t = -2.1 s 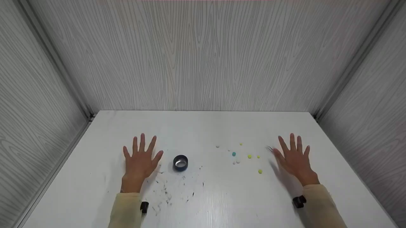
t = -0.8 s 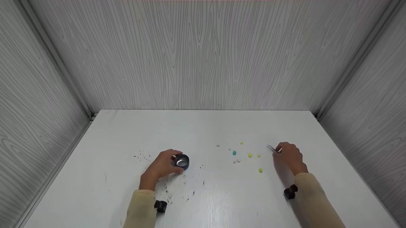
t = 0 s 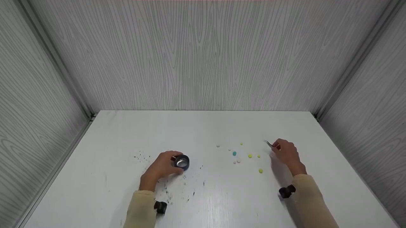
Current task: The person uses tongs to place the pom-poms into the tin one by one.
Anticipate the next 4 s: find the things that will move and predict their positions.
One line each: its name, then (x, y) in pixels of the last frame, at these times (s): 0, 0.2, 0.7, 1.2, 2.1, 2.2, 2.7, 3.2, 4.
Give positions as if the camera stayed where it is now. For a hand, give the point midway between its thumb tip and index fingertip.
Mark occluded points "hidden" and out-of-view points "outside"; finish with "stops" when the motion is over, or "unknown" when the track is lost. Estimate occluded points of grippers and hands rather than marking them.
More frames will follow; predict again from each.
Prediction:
curved metal tweezers: (271, 146) (268, 143) (262, 146) (259, 152) (255, 154) (254, 155) (252, 156) stops
right hand: (270, 145) (266, 142) (260, 144) (256, 149) (252, 152) (251, 152) (249, 154) (247, 155) (250, 156)

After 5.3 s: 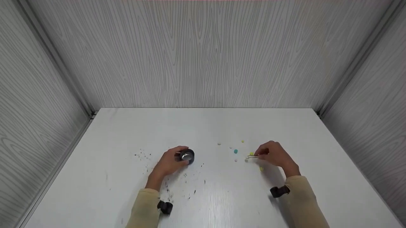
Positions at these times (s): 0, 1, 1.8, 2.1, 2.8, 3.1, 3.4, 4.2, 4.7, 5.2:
curved metal tweezers: (256, 156) (244, 152) (234, 150) (230, 149) (219, 148) (215, 148) (213, 149) (205, 149) (199, 151) (196, 152)
white pom-pom: (246, 159) (234, 154) (224, 151) (220, 151) (208, 150) (205, 151) (202, 151) (195, 151) (188, 154) (185, 156)
right hand: (255, 153) (241, 149) (230, 147) (226, 146) (216, 145) (212, 146) (209, 146) (201, 146) (195, 147) (192, 148)

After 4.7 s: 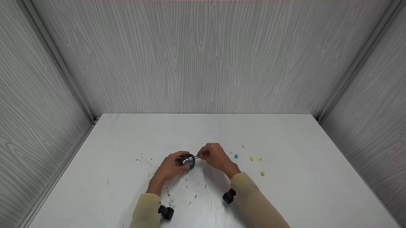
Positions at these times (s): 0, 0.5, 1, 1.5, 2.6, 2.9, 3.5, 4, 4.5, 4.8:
curved metal tweezers: (200, 156) (197, 157) (206, 154) (226, 151) (245, 152) (248, 154) (247, 154) (247, 155) (243, 154) (235, 154)
teal pom-pom: (236, 156) (236, 156) (236, 156) (236, 156) (236, 156) (236, 156) (236, 156) (235, 156) (231, 154) (223, 155)
right hand: (196, 153) (193, 153) (203, 151) (222, 149) (242, 150) (245, 151) (245, 152) (245, 152) (241, 151) (232, 151)

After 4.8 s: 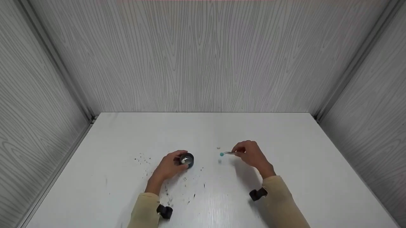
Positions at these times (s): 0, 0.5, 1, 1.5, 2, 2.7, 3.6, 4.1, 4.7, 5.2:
curved metal tweezers: (233, 153) (216, 152) (207, 153) (201, 153) (197, 155) (199, 153) (206, 150) (206, 152) (205, 150) (200, 151)
teal pom-pom: (221, 154) (204, 155) (196, 155) (191, 156) (187, 158) (189, 156) (197, 156) (196, 155) (195, 152) (188, 162)
right hand: (231, 150) (214, 149) (205, 149) (200, 150) (195, 150) (197, 149) (204, 146) (203, 148) (203, 146) (198, 147)

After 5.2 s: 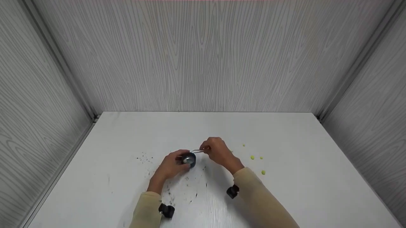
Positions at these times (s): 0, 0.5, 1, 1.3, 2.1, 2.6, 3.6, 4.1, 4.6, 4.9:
curved metal tweezers: (202, 150) (217, 143) (228, 144) (230, 145) (227, 145) (225, 147) (213, 151) (204, 153) (201, 154) (199, 155)
white pom-pom: hidden hidden (220, 147) (220, 147) (217, 147) (214, 149) (202, 154) (194, 155) (190, 156) (189, 157)
right hand: (200, 147) (214, 140) (226, 141) (228, 141) (226, 142) (223, 144) (212, 148) (203, 149) (200, 150) (198, 151)

